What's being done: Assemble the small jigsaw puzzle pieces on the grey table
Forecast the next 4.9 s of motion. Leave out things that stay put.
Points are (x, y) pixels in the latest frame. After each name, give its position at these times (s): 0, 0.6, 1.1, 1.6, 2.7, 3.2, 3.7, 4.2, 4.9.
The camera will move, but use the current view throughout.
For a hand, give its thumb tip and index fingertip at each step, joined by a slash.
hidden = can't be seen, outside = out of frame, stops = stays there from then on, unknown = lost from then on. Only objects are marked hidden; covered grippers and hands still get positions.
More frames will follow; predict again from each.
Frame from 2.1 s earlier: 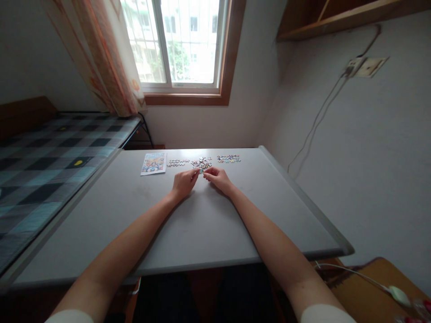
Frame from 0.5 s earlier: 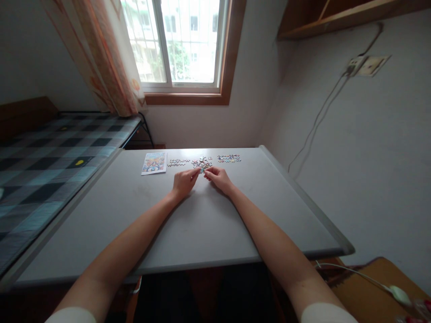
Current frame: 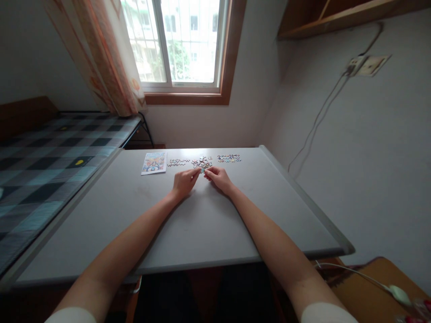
small blue-green jigsaw piece: (203, 170) (203, 170) (203, 171) (184, 168) (187, 166) hidden hidden hidden hidden
left hand: (199, 173)/(201, 170) (200, 173)/(201, 169) (203, 175)/(202, 171) (186, 169)/(186, 166) (196, 175)/(191, 171) stops

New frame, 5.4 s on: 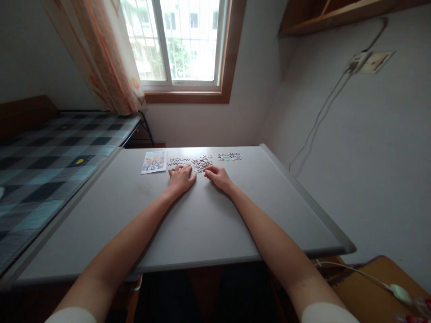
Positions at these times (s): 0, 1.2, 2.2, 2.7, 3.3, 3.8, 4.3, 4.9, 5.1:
left hand: (195, 174)/(194, 169) (190, 171)/(191, 168) (193, 175)/(194, 172) (193, 175)/(193, 172) (193, 175)/(193, 172) (193, 175)/(193, 172) (201, 177)/(200, 172) stops
right hand: (206, 172)/(204, 172) (205, 172)/(203, 172) (201, 182)/(198, 175) (202, 180)/(200, 173) (204, 178)/(201, 175) (212, 171)/(208, 168) (207, 172)/(205, 171) stops

